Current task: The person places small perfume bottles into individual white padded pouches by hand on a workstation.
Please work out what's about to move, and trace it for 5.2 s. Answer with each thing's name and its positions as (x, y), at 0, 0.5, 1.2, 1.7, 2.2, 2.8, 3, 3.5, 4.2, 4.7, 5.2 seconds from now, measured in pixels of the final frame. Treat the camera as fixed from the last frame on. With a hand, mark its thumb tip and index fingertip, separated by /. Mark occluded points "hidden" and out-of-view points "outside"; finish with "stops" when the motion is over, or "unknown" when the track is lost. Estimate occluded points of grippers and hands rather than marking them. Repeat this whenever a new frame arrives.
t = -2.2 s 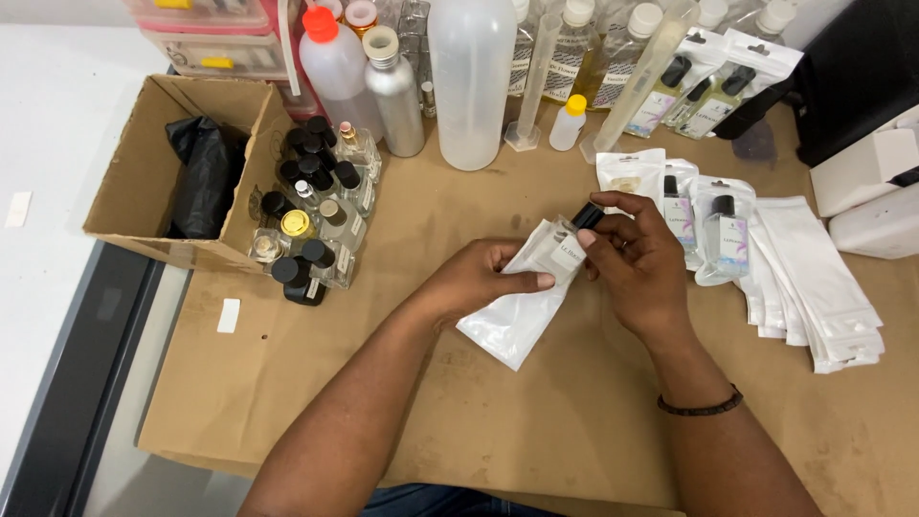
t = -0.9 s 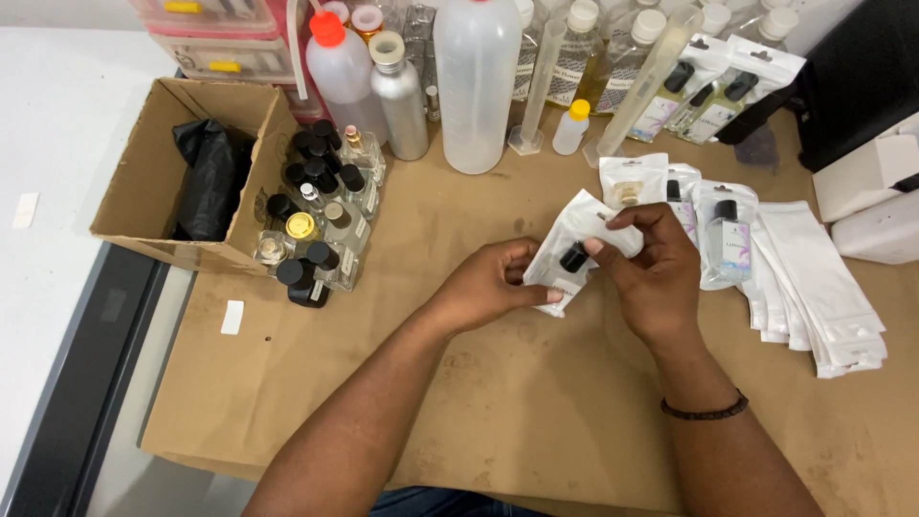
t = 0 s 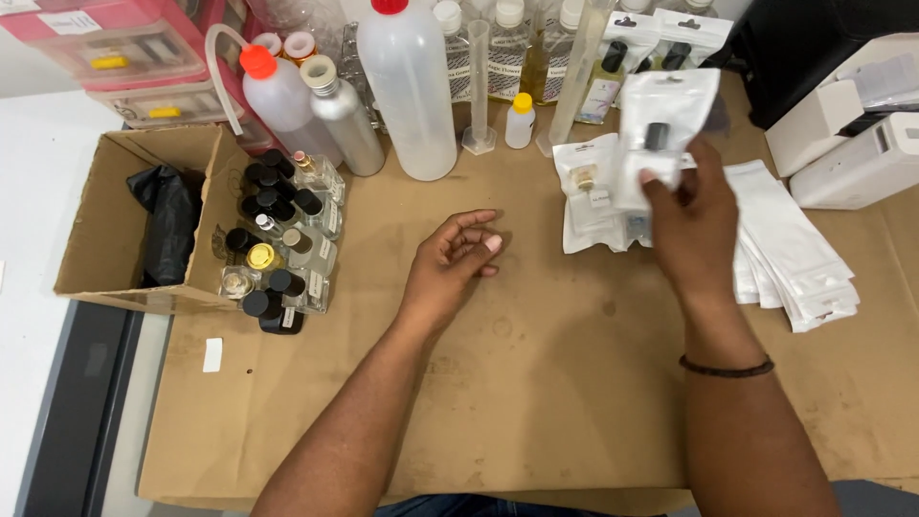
glass perfume bottle with black cap: (652, 165) (659, 186) (668, 197) stops
white pouch with clear front: (659, 136) (655, 173) (664, 188) stops
white pouch with clear front: (791, 230) (791, 230) (791, 230) (791, 230) (791, 230) (791, 230) (791, 230) (791, 230) (765, 220) (737, 188) (474, 284)
left hand: (497, 243)/(493, 213) (495, 244)/(498, 221) (468, 227)/(474, 227) (496, 245)/(496, 238) (492, 242)/(494, 236) (493, 243)/(495, 238) (496, 243)/(500, 238) (491, 238)/(495, 238) (490, 245)/(491, 246) (487, 242)/(498, 246) (480, 254)/(486, 232)
right hand: (641, 173)/(674, 131) (668, 190)/(688, 174) (512, 292)/(510, 287) (518, 261)/(520, 251) (531, 246)/(525, 247) (540, 235)/(547, 246) (554, 222)/(559, 235) (764, 218)/(785, 209) (751, 263)/(764, 274) (716, 251)/(716, 246) (548, 265)/(536, 257)

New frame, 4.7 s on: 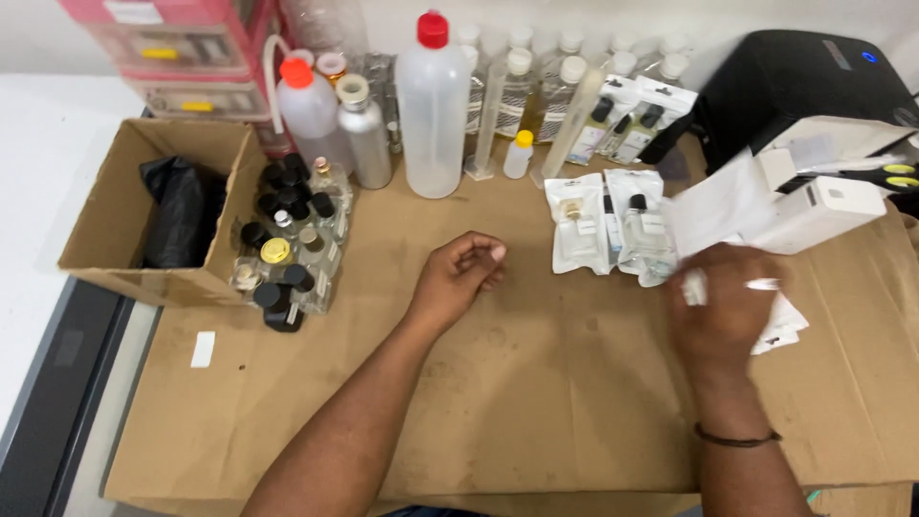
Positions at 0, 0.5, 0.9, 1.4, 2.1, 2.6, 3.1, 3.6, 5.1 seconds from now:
white pouch with clear front: (717, 211) (480, 281) (516, 260) (531, 262) (498, 268) (495, 262) (465, 259) (384, 299) (446, 281)
glass perfume bottle with gold sprayer: (330, 180) (330, 180) (330, 180) (330, 180) (330, 180) (330, 180) (330, 180) (330, 180) (528, 196)
left hand: (496, 250)/(503, 255) (484, 262)/(491, 243) (495, 279)/(497, 233) (520, 303)/(506, 234) (515, 316)/(522, 256) (508, 296)/(498, 248) (505, 281)/(480, 239) (501, 281)/(482, 260) (520, 308)/(501, 244)
right hand: (690, 271)/(691, 267) (547, 276)/(537, 267) (534, 272)/(537, 261) (525, 263)/(521, 265) (517, 285)/(506, 306) (522, 276)/(504, 273) (521, 277)/(514, 244) (450, 252)/(439, 212) (517, 199)/(540, 182)

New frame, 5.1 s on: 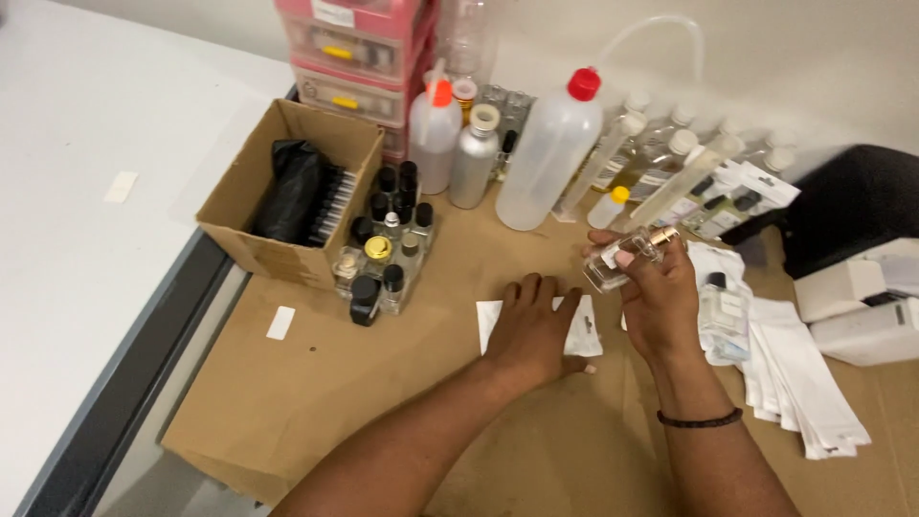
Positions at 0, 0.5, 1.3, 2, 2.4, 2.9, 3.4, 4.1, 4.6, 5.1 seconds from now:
white pouch with clear front: (540, 326) (614, 319) (614, 319) (614, 319) (614, 319) (614, 319) (614, 319) (593, 310) (599, 297) (596, 295)
glass perfume bottle with gold sprayer: (625, 257) (653, 296) (634, 330) (609, 302) (563, 294) (554, 290) (570, 300) (650, 281) (663, 291) (615, 298)
left hand: (584, 363)/(576, 294) (559, 261)/(567, 246) (479, 222)/(532, 224) (608, 306)/(618, 271) (546, 256)/(576, 274) (562, 268)/(570, 284) (580, 283)/(583, 285) (602, 351)/(587, 273) (592, 334)/(591, 272) (594, 327)/(600, 270)
right hand: (611, 257)/(638, 246) (630, 292)/(657, 276) (650, 298)/(614, 313) (586, 317)/(625, 288) (572, 319)/(600, 286) (828, 324)/(814, 271) (625, 339)/(622, 288) (642, 291)/(681, 257) (700, 280)/(682, 269) (615, 309)/(643, 270)

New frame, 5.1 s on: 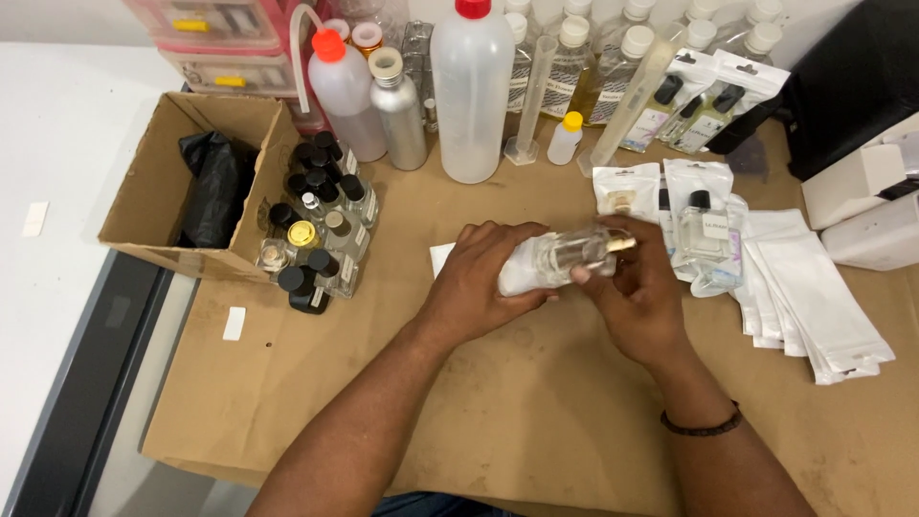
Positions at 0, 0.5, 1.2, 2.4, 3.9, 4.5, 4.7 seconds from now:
white pouch with clear front: (510, 270) (500, 277) (500, 283) (506, 274) (520, 321) (526, 322) (539, 315)
glass perfume bottle with gold sprayer: (574, 254) (567, 263) (560, 266) (568, 262) (548, 272) (544, 284) (560, 274)
left hand: (552, 291)/(548, 227) (545, 296)/(547, 235) (547, 314)/(552, 218) (535, 291)/(531, 239) (554, 288)/(546, 277) (560, 286)/(554, 272) (559, 305)/(558, 264)
right hand: (575, 267)/(604, 217) (575, 274)/(591, 226) (554, 275)/(568, 236) (569, 261)/(577, 231) (566, 259)/(573, 222) (561, 269)/(567, 236) (576, 251)/(582, 228)

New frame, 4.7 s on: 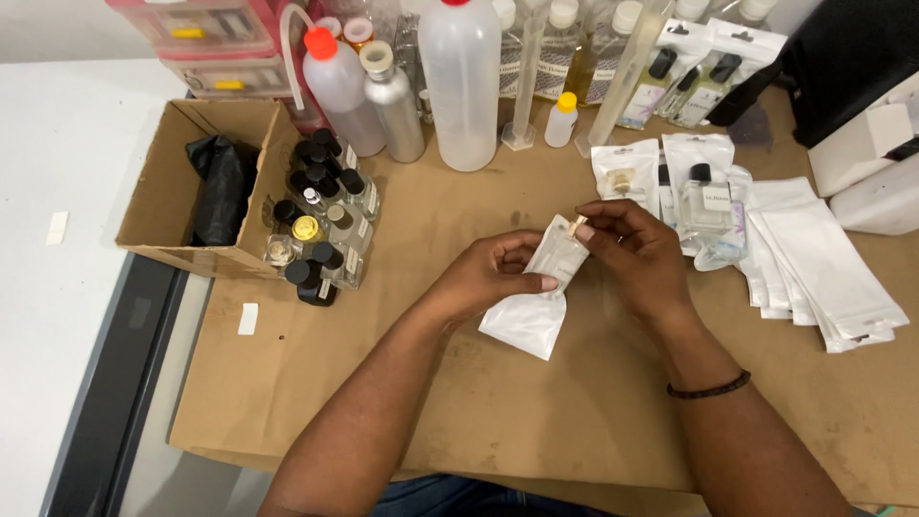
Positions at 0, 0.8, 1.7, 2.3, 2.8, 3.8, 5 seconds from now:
white pouch with clear front: (536, 292) (532, 284) (545, 275) (543, 272) (535, 293) (528, 306) (546, 284)
glass perfume bottle with gold sprayer: (561, 254) (548, 263) (568, 252) (556, 254) (555, 279) (551, 293) (541, 287)
left hand: (561, 284)/(559, 245) (551, 275)/(548, 246) (552, 281)/(557, 245) (550, 289)/(549, 252) (542, 311)/(553, 275) (519, 317)/(535, 286) (537, 306)/(547, 264)
right hand: (577, 230)/(582, 207) (555, 265)/(562, 223) (601, 235)/(606, 247) (583, 258)/(590, 221) (593, 274)/(569, 260) (587, 293)/(582, 270) (575, 292)/(571, 272)

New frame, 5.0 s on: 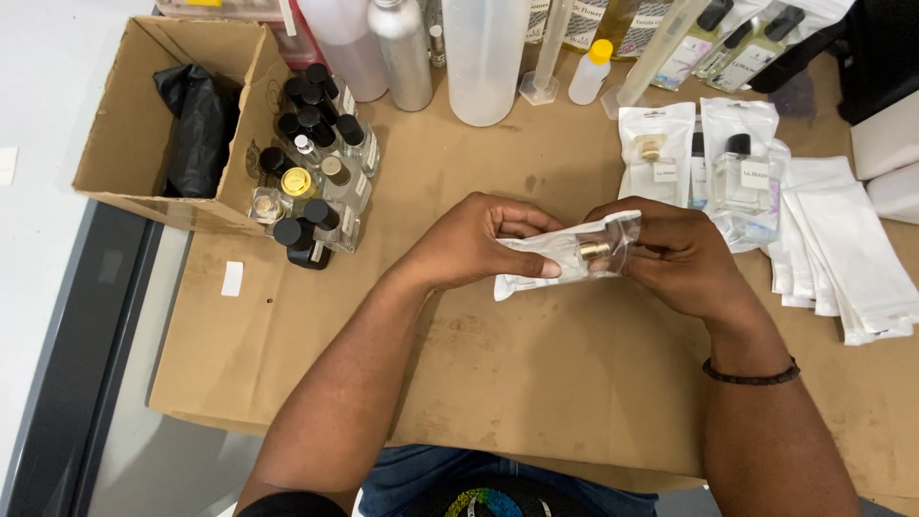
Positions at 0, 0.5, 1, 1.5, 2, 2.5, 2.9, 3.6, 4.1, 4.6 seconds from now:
white pouch with clear front: (569, 254) (575, 238) (570, 243) (544, 207) (597, 144) (608, 141) (599, 149) (605, 156) stops
glass perfume bottle with gold sprayer: (563, 257) (557, 247) (563, 256) (547, 228) (593, 167) (605, 157) (598, 160) (605, 164) stops
white pouch with clear front: (869, 257) (869, 257) (869, 257) (869, 257) (869, 257) (869, 257) (869, 257) (869, 257) (891, 233) outside
left hand: (557, 277)/(569, 232) (556, 262)/(562, 219) (564, 288)/(571, 221) (556, 194)/(544, 177) (583, 238)/(563, 175) (578, 236)/(569, 180) (574, 231)/(569, 183) (589, 237)/(584, 194) (582, 233)/(580, 197) (571, 215)/(580, 206)
right hand: (595, 263)/(594, 241) (630, 231)/(612, 226) (609, 216)/(623, 210) (527, 262)/(573, 175) (568, 200)/(587, 155) (583, 198)/(607, 151) (573, 193)/(592, 160) (804, 266)/(831, 247) (823, 279)/(832, 269) (896, 244)/(894, 186)

